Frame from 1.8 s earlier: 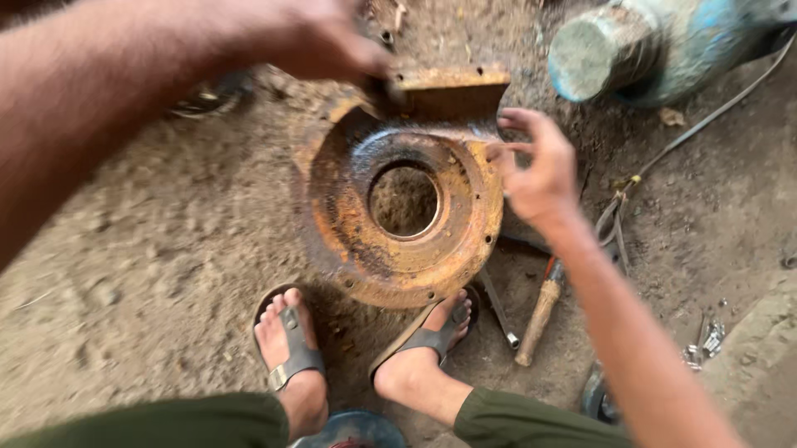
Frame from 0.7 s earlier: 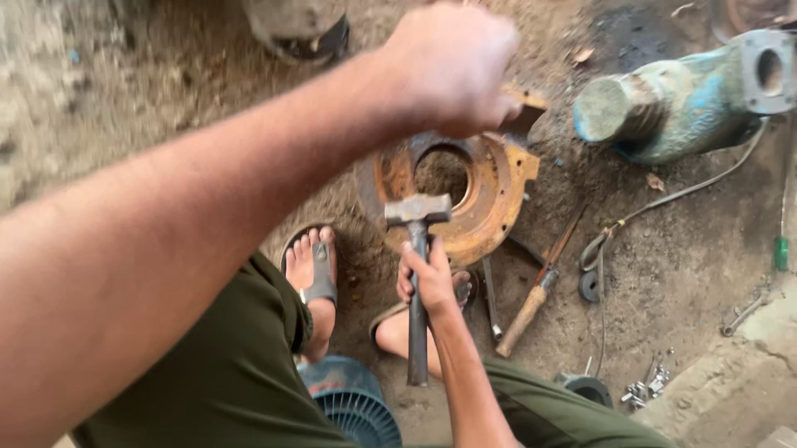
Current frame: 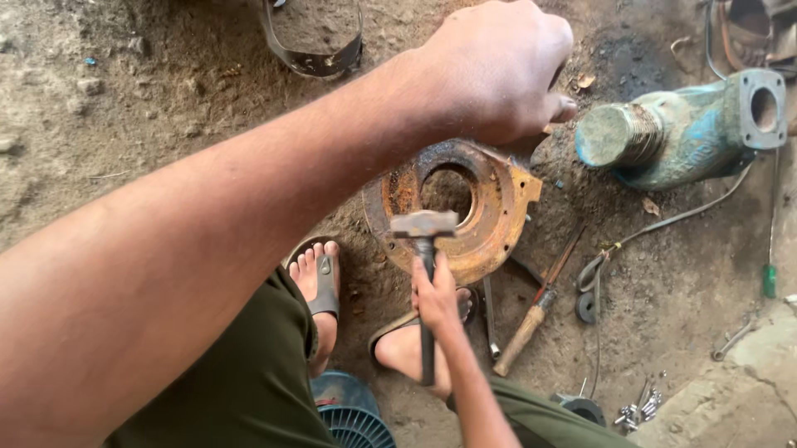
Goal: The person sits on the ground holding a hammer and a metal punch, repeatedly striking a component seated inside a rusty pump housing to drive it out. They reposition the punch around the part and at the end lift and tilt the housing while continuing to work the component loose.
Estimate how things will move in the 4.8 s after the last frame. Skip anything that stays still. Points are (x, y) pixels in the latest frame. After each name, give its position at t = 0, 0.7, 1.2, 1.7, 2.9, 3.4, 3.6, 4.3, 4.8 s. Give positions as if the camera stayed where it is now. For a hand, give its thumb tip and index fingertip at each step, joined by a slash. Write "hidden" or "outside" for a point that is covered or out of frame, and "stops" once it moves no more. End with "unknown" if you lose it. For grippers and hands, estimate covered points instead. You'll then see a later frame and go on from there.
small sledge hammer with black handle: (425, 259) (438, 264) (409, 265) (412, 263) (442, 277) (435, 262) (414, 263) (448, 259) (485, 258)
left hand: (564, 111)/(521, 89) (577, 76)/(552, 95) (571, 91)/(540, 77) (601, 85)/(585, 86) unknown
right hand: (414, 263)/(419, 260) (425, 259)/(422, 269) (396, 269)/(409, 261) (398, 265)/(414, 256) (429, 280)/(430, 284) (418, 269)/(423, 270) (409, 260)/(420, 257) (435, 262)/(434, 261) (500, 252)/(479, 255)

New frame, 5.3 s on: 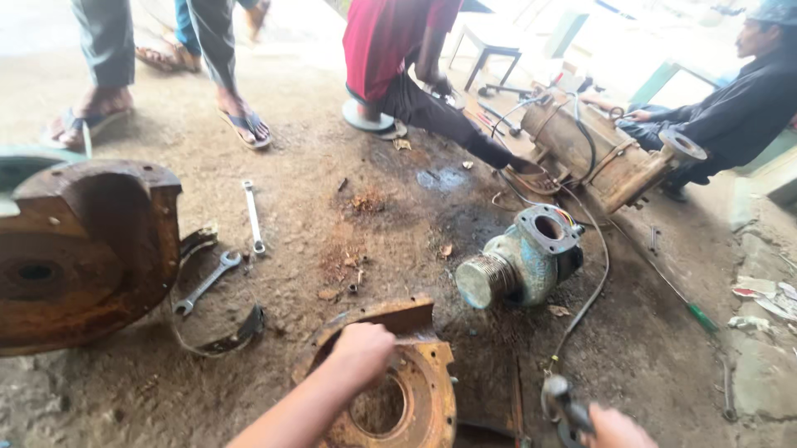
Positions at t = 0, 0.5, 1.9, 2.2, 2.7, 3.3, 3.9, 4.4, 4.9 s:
small sledge hammer with black handle: (568, 417) outside hidden hidden (689, 378) outside outside outside outside
steel punch (chisel): hidden (451, 382) (425, 346) (378, 407) outside outside outside outside outside
left hand: (385, 363)/(383, 357) (470, 410)/(467, 397) (444, 344)/(438, 340) (405, 385)/(388, 381) outside outside outside outside/(392, 446) outside
right hand: (572, 427)/(575, 402) outside (423, 356)/(431, 346) (476, 347)/(486, 342) (652, 351)/(671, 375) outside outside outside outside

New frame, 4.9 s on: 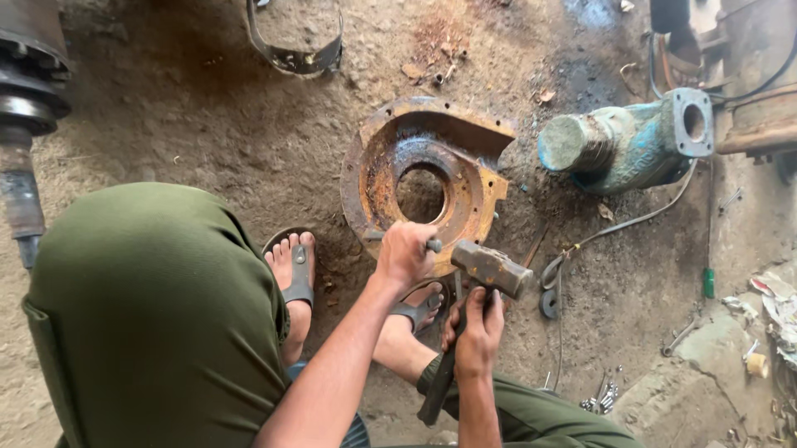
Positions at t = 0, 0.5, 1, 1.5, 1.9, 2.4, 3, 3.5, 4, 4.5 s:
small sledge hammer with black handle: (477, 302) (466, 291) (472, 302) (488, 304) (479, 304) (475, 289) (469, 280) (466, 288) (489, 305) (471, 292)
steel punch (chisel): (401, 240) (399, 238) (395, 236) (417, 245) (407, 237) (403, 230) (402, 236) (398, 237) (411, 251) (407, 241)
left hand: (428, 244)/(426, 245) (425, 247)/(428, 243) (428, 251)/(427, 240) (435, 250)/(433, 250) (432, 243)/(431, 241) (430, 241)/(431, 237) (429, 241)/(433, 234) (437, 252)/(445, 243) (439, 260)/(442, 258) (430, 249)/(430, 244)
right hand: (482, 289)/(467, 288) (462, 280)/(454, 284) (466, 282)/(457, 294) (495, 290)/(479, 293) (491, 289)/(471, 290) (474, 277)/(466, 285) (471, 270)/(466, 282) (471, 276)/(461, 286) (504, 287)/(481, 292) (474, 280)/(465, 285)

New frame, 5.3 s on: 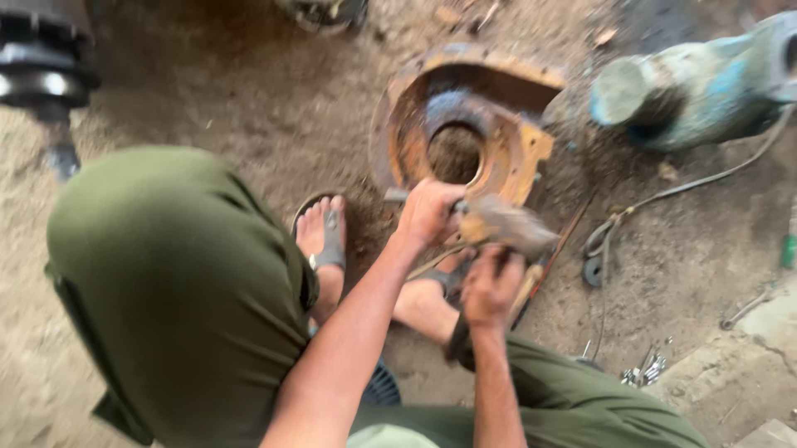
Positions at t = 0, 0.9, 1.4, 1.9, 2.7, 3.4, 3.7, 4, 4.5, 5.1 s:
small sledge hammer with black handle: (498, 259) (501, 255) (484, 204) (531, 266) (523, 270) (505, 274) (534, 287) (537, 305) (528, 311) (521, 298)
steel punch (chisel): (425, 200) (417, 181) (419, 179) (445, 206) (452, 225) (436, 216) (458, 224) (462, 248) (461, 244) (457, 239)
left hand: (453, 209)/(454, 204) (442, 181)/(439, 179) (440, 178)/(437, 172) (471, 216)/(468, 214) (473, 239)/(481, 228) (471, 234)/(467, 226) (478, 243)/(480, 237) (487, 258)/(489, 252) (485, 263)/(488, 254) (477, 253)/(479, 247)
right hand: (495, 244)/(487, 253) (505, 238)/(490, 242) (474, 193)/(479, 194) (553, 249)/(525, 252) (521, 256)/(513, 264) (513, 263)/(504, 273) (551, 272)/(528, 276) (562, 291)/(532, 291) (531, 298)/(517, 299) (526, 290)/(513, 293)

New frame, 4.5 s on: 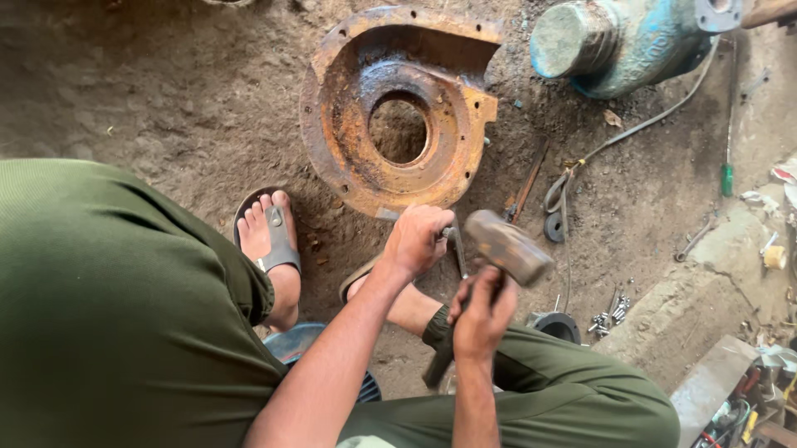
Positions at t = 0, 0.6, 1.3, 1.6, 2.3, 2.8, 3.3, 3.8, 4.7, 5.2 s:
small sledge hammer with black handle: (489, 281) (480, 269) (474, 266) (469, 265) (468, 261) (476, 262) (516, 265) (462, 251) (499, 278) (492, 270)
steel punch (chisel): (415, 223) (410, 218) (407, 208) (404, 213) (401, 206) (402, 204) (403, 207) (391, 202) (426, 224) (421, 225)
left hand: (442, 238)/(443, 229) (433, 230)/(434, 223) (431, 219)/(433, 211) (434, 224)/(436, 218) (432, 218)/(433, 205) (431, 225)/(435, 202) (429, 217)/(431, 201) (428, 220)/(429, 207) (451, 232)/(451, 228) (451, 237)/(451, 230)
right hand: (491, 268)/(477, 270) (484, 261)/(473, 266) (477, 258)/(470, 263) (473, 255)/(468, 269) (479, 252)/(470, 259) (475, 251)/(467, 258) (499, 259)/(484, 257) (463, 245)/(456, 254) (526, 264)/(492, 264) (510, 261)/(490, 256)

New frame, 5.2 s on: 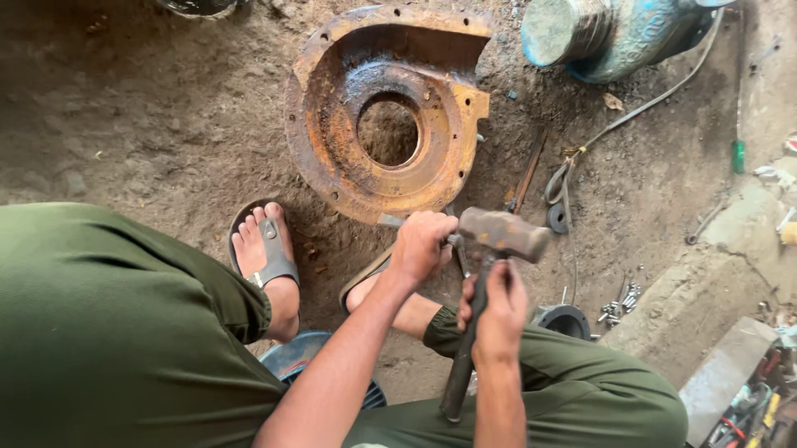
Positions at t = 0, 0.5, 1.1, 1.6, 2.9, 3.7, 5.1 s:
small sledge hammer with black handle: (489, 274) (497, 269) (507, 267) (502, 262) (454, 267) (481, 175) (437, 126)
steel punch (chisel): (417, 229) (407, 221) (418, 215) (405, 214) (358, 131) (355, 136) (338, 118)
left hand: (448, 239)/(448, 233) (444, 228)/(444, 222) (445, 223)/(442, 216) (441, 224)/(439, 218) (394, 123)/(390, 131) (384, 137)/(382, 136) (365, 111)/(359, 116)
right hand: (506, 264)/(487, 259) (506, 260)/(486, 261) (521, 260)/(501, 259) (522, 249)/(490, 258) (476, 243)/(442, 254) (473, 169)/(451, 181) (428, 121)/(421, 142)

